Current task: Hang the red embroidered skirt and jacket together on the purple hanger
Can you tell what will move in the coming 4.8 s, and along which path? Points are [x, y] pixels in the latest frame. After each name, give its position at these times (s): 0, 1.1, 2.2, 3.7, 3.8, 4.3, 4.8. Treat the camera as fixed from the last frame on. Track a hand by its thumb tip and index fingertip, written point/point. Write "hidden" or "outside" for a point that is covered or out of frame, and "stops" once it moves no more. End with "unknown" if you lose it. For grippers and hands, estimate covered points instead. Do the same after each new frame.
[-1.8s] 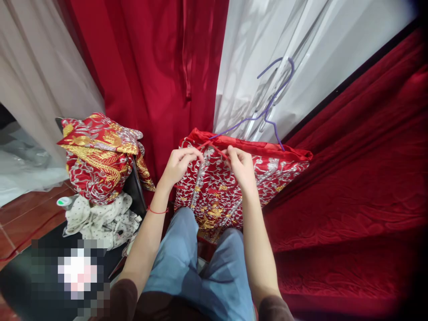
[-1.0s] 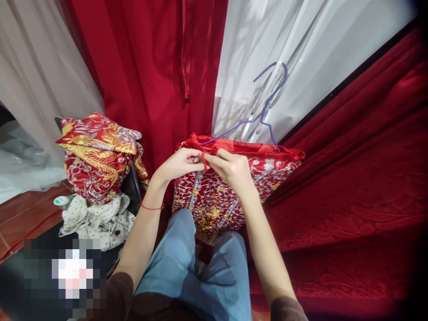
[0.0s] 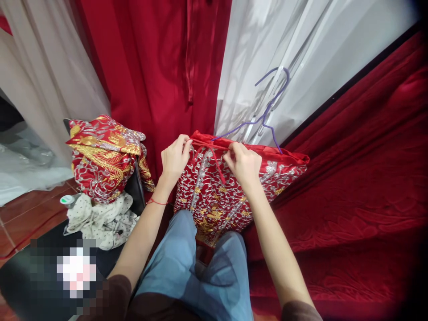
red embroidered skirt: [227, 187] [235, 183] [240, 171] [241, 188] stops
red and gold embroidered jacket: [106, 156] [106, 156] [106, 156] [91, 153] [84, 160] [134, 160] [168, 190]
left hand: [192, 141]/[191, 142] [195, 130]/[195, 128] [207, 127]/[206, 130] [144, 170]/[153, 172] [139, 169]/[150, 171] [111, 167]/[122, 165] [169, 162]/[166, 167]
right hand: [230, 151]/[228, 152] [307, 169]/[311, 173] [321, 158]/[325, 163] [101, 163]/[104, 166] [98, 149]/[98, 153] [163, 135]/[166, 135] [179, 172]/[172, 161]

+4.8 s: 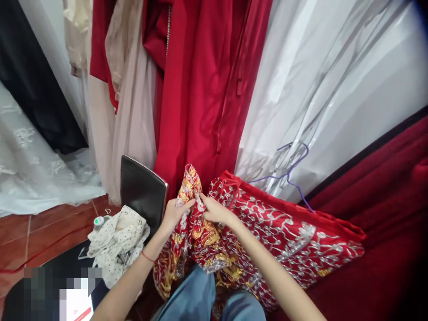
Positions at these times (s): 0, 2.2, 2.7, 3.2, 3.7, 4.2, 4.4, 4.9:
red and gold embroidered jacket: [191, 230] [267, 189] [266, 188] [267, 184] [271, 183] [259, 182] [259, 180] [253, 181]
left hand: [195, 202]/[190, 205] [265, 185]/[252, 181] [268, 189]/[250, 177] [269, 177]/[252, 162] [259, 177]/[251, 163] [226, 166]/[212, 170] [225, 164]/[215, 175] [213, 164]/[215, 158]
right hand: [202, 212]/[196, 200] [265, 197]/[267, 201] [274, 193]/[279, 200] unknown

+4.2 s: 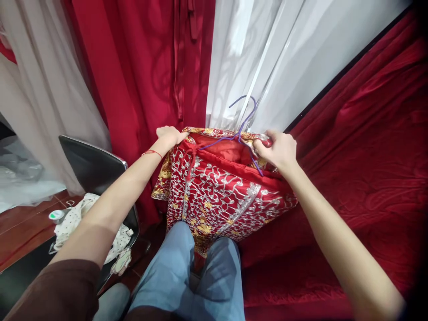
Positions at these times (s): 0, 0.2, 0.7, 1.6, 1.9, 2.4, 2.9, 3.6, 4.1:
red and gold embroidered jacket: [221, 144] [220, 143] [215, 143] [200, 142] [199, 154] [196, 182] [196, 171] [201, 162] [211, 158]
left hand: [190, 133]/[177, 139] [189, 131]/[180, 144] [176, 133]/[178, 126] [172, 139]/[161, 138] [203, 153]/[187, 148] [207, 148]/[201, 153] [176, 140]/[171, 149] [272, 152]/[269, 153] [288, 179]/[289, 146]
right hand: [254, 140]/[261, 145] [245, 143]/[259, 143] [249, 149]/[255, 136] [254, 153]/[265, 137] [277, 150]/[275, 144] [268, 167]/[267, 169] [299, 140]/[289, 137] [277, 163]/[283, 158] [357, 153]/[344, 147]

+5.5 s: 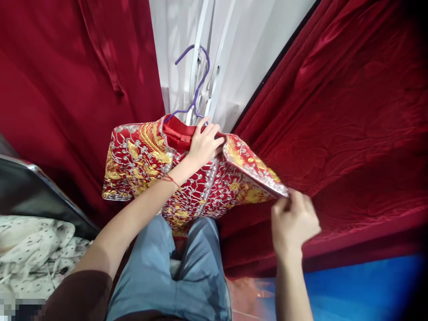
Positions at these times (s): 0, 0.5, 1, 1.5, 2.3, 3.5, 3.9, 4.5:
red and gold embroidered jacket: [160, 156] [162, 159] [162, 159] [164, 160] [162, 161] [178, 166] [174, 162] [176, 167]
left hand: [221, 144]/[224, 146] [216, 149]/[219, 155] [218, 150]/[223, 151] [216, 152]/[223, 153] [217, 150]/[221, 146] [171, 125]/[166, 133] [166, 102]/[164, 120] [125, 136]/[129, 141]
right hand: [283, 196]/[281, 191] [246, 213]/[248, 220] [276, 236]/[274, 236] [237, 221]/[242, 230] [206, 202]/[220, 195] [189, 163]/[191, 171] [192, 168]/[196, 177] [231, 164]/[240, 149]

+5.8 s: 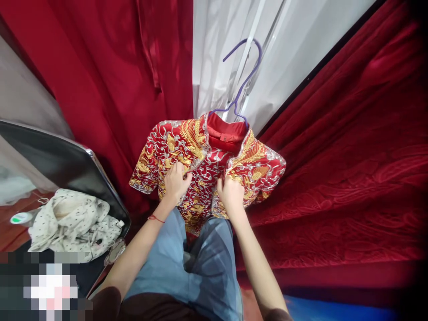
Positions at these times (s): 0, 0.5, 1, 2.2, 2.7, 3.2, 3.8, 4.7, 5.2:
red and gold embroidered jacket: [202, 162] [200, 159] [206, 163] [208, 161] [202, 158] [204, 158] [222, 162] [214, 167] [210, 169]
left hand: [188, 173]/[185, 174] [198, 159]/[194, 163] [209, 160]/[207, 166] [206, 212]/[201, 213] [198, 219]/[197, 219] [209, 222]/[208, 217] [204, 219]/[203, 216] [166, 193]/[171, 195] [189, 216]/[186, 207]
right hand: [222, 177]/[224, 183] [229, 166]/[226, 186] [209, 170]/[208, 179] [237, 211]/[230, 214] [203, 213]/[205, 211] [264, 200]/[283, 187] [310, 212]/[307, 210] [196, 212]/[194, 210] [192, 207]/[191, 206]

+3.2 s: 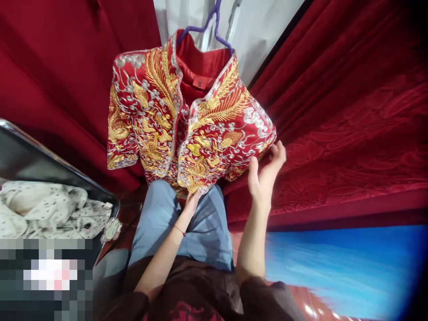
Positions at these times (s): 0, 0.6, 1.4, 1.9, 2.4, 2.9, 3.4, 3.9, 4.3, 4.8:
red and gold embroidered jacket: [187, 125] [207, 125] [200, 134] [195, 136] [197, 131] [196, 129] stops
left hand: [200, 189]/[199, 185] [195, 188]/[194, 185] [152, 169]/[158, 170] [179, 188]/[175, 180] unknown
right hand: [255, 160]/[275, 143] [302, 164]/[298, 163] [185, 183]/[183, 181] [181, 179]/[180, 178] [190, 186]/[190, 187] [193, 183]/[193, 185] [193, 184]/[193, 188] [193, 185]/[193, 189] [192, 189]/[193, 190] [194, 191]/[195, 192]

